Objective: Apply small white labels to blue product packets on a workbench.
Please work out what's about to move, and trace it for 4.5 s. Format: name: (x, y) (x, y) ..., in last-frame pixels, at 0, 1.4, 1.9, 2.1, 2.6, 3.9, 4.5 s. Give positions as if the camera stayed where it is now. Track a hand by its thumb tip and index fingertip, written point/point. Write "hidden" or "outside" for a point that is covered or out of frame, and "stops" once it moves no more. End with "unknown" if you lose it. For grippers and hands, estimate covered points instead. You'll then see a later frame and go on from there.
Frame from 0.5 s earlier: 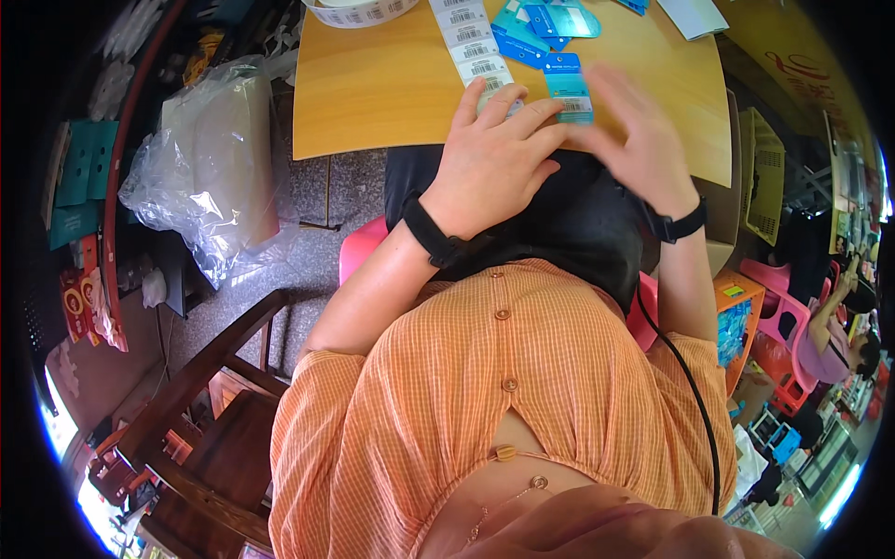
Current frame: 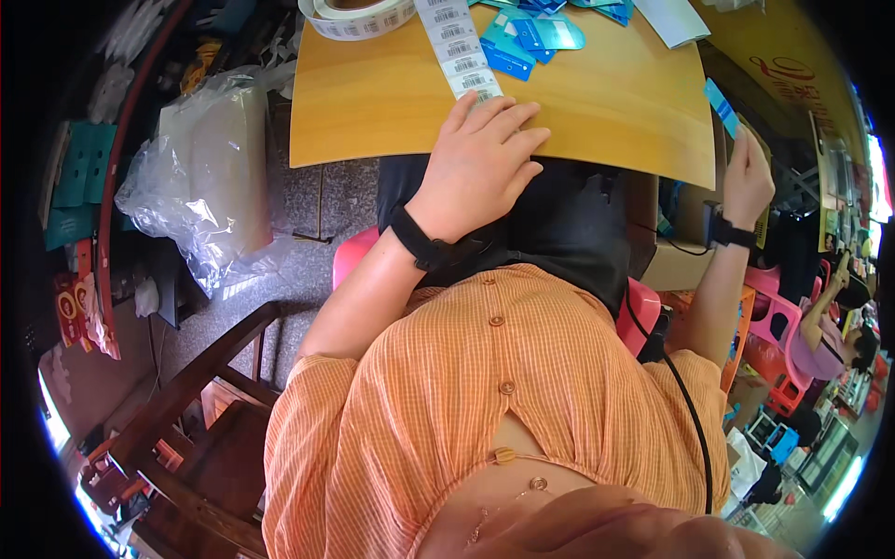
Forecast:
blue and teal product packet: (550, 34) (584, 101) (584, 100) (584, 100) (584, 100) (575, 103) (576, 103)
strip of white barcode labels: (461, 53) (488, 89) (486, 83) (486, 70) (484, 80) (475, 76) (476, 75)
small white barcode label: hidden hidden hidden (498, 143) (607, 99) (578, 120) (576, 119)
left hand: (530, 167)/(542, 133) (483, 117)/(498, 102) (482, 122)/(495, 114) (486, 120)/(492, 114) (480, 119)/(496, 107) (548, 181)/(573, 141) (548, 180)/(574, 142)
right hand: (741, 134)/(742, 127) (591, 127)/(597, 102) (519, 157)/(519, 153) (521, 163)/(521, 156) (630, 113)/(627, 107) (588, 114)/(584, 116) (585, 115)/(583, 115)

